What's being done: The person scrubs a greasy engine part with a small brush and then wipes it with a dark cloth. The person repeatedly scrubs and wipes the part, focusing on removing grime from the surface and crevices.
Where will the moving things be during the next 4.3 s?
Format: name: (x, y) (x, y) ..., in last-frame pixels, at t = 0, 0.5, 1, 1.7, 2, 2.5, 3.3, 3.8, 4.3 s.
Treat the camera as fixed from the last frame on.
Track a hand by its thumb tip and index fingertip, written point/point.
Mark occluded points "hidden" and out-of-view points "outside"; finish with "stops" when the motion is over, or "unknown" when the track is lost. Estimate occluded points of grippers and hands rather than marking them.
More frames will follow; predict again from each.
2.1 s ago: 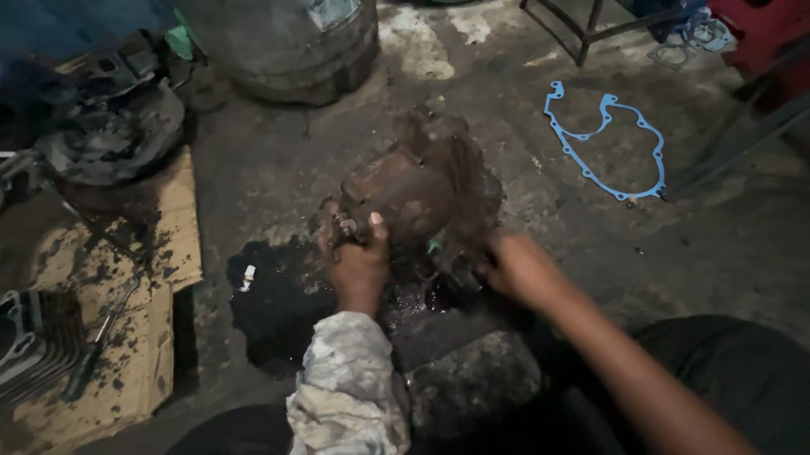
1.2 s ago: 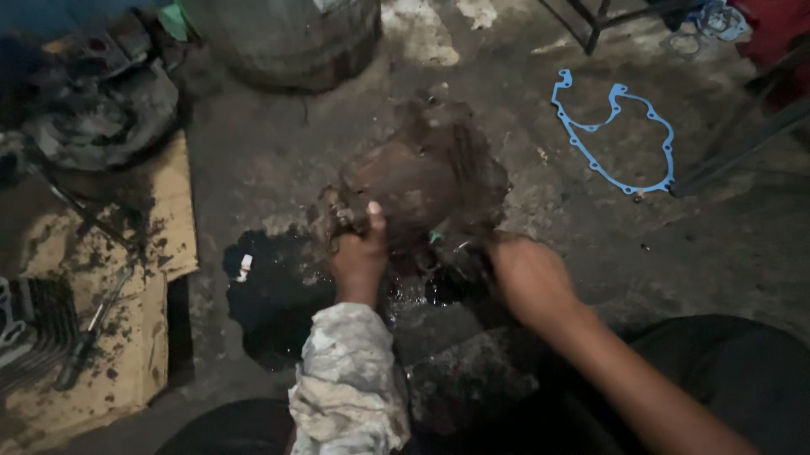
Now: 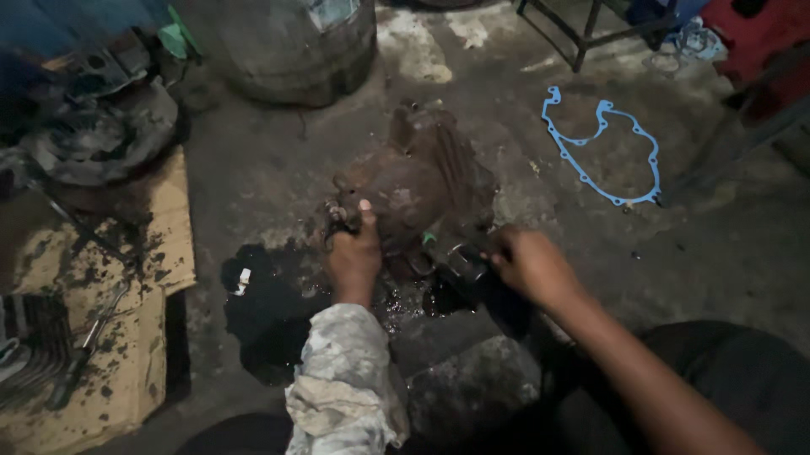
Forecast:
greasy brown engine casing: (411, 190) (414, 190) (418, 189) (426, 193) (423, 192) (423, 195) (410, 191) (424, 198) (436, 192)
dark cloth: (501, 291) (505, 287) (506, 288) (499, 295) (500, 300) (550, 293) (519, 278) (527, 273) (512, 289)
left hand: (367, 204)/(339, 206) (369, 198)/(352, 208) (375, 201)/(360, 208) (384, 207)/(370, 222) (380, 207)/(369, 216) (373, 207)/(359, 211) (356, 205)/(348, 225) (385, 210)/(362, 206) (396, 206)/(356, 190)
right hand: (496, 260)/(492, 250) (500, 255)/(492, 240) (483, 249)/(485, 232) (485, 264)/(501, 253) (498, 279)/(508, 260) (547, 264)/(545, 251) (510, 241)/(520, 227) (514, 238)/(522, 219) (505, 269)/(488, 244)

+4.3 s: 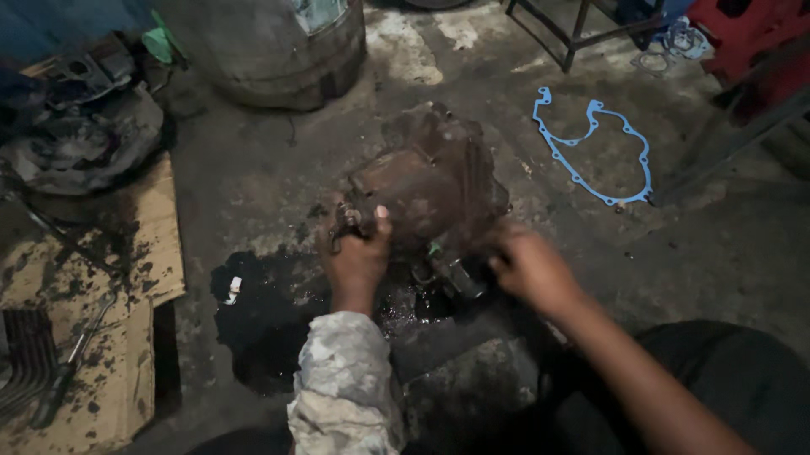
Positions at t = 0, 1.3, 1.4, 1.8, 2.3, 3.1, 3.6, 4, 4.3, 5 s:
greasy brown engine casing: (424, 192) (422, 184) (423, 184) (415, 184) (420, 194) (436, 183) (435, 176) (435, 185) (442, 190) (433, 188)
dark cloth: (504, 288) (481, 262) (484, 264) (481, 271) (508, 295) (489, 273) (490, 274) (505, 289) (497, 302) (508, 325)
left hand: (384, 208)/(342, 192) (394, 203)/(343, 185) (390, 202)/(336, 179) (377, 200)/(344, 191) (381, 208)/(353, 200) (412, 198)/(378, 188) (415, 192)/(379, 190) (414, 199)/(381, 192) (411, 203)/(378, 191) (408, 197)/(377, 190)
right hand: (496, 268)/(478, 243) (483, 231)/(481, 213) (498, 268)/(487, 230) (482, 248)/(478, 236) (483, 266)/(470, 246) (487, 254)/(480, 229) (502, 266)/(484, 221) (511, 242)/(500, 209) (495, 289)/(469, 276) (495, 280)/(474, 248)

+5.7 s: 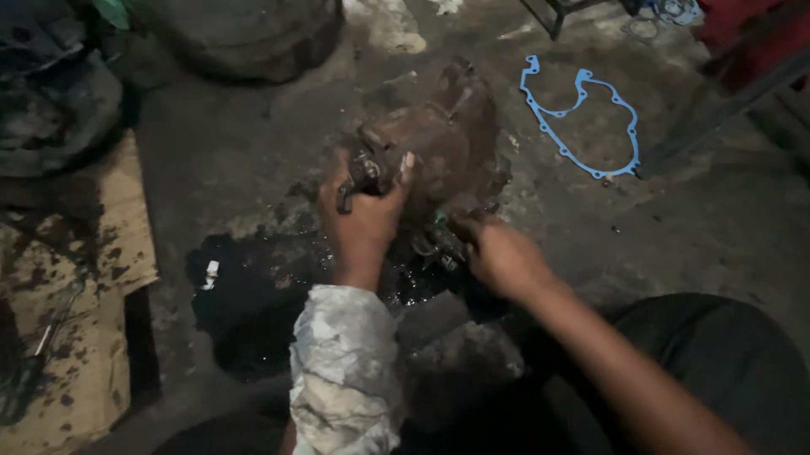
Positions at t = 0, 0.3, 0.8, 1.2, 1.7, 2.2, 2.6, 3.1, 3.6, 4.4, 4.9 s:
greasy brown engine casing: (428, 152) (435, 145) (385, 157) (382, 160) (380, 156) (372, 158) (386, 159) (388, 159) (389, 161) (400, 151) (395, 165)
dark cloth: (481, 281) (500, 267) (536, 242) (537, 256) (507, 279) (452, 278) (430, 277) (418, 275) (447, 272) hidden hidden
stained white rag: (344, 369) (349, 369) (333, 363) (341, 366) (332, 366) (330, 366) (341, 368) (341, 369) (349, 367) (492, 272) (525, 242)
left hand: (409, 159)/(370, 161) (419, 157)/(375, 152) (331, 151)/(316, 159) (336, 148)/(314, 161) (331, 148)/(324, 161) (324, 144)/(311, 154) (344, 142)/(326, 155) (345, 143)/(327, 154) (346, 143)/(320, 155) (358, 138)/(337, 144) (348, 152)/(326, 157)
right hand: (476, 250)/(459, 223) (498, 233)/(490, 216) (534, 262)/(542, 227) (566, 245)/(552, 228) (511, 293)/(520, 252) (462, 272)/(484, 248) (457, 279)/(460, 256) (449, 281)/(461, 272) (463, 268)/(487, 254) (539, 287)/(529, 259) (590, 216)/(564, 233)

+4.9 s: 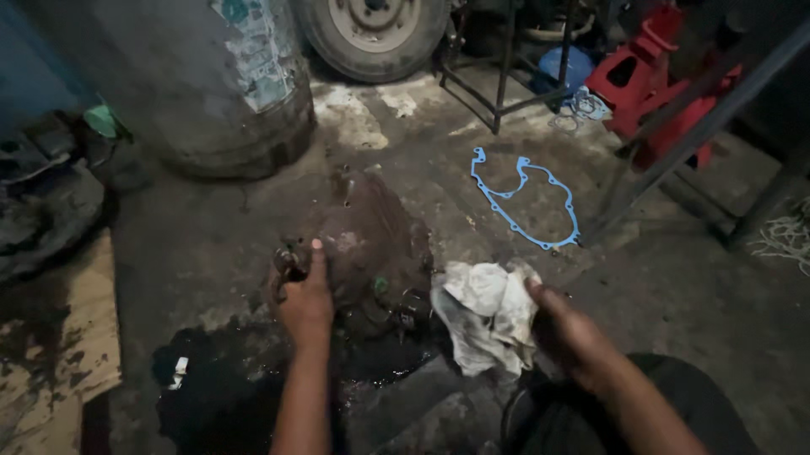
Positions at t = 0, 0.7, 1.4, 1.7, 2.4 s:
greasy brown engine casing: (362, 253) (376, 258) (397, 253) (399, 248) (398, 255)
stained white rag: (487, 313) (589, 186) (519, 223) (487, 257) (499, 293)
left hand: (318, 245)/(300, 249) (333, 249)/(314, 260) (376, 254)/(345, 250) (369, 250)/(325, 235) (373, 256)/(335, 241)
right hand: (539, 286)/(522, 303) (597, 218)/(580, 200) (516, 252)/(513, 242) (503, 266)/(498, 260) (553, 239)/(530, 241)

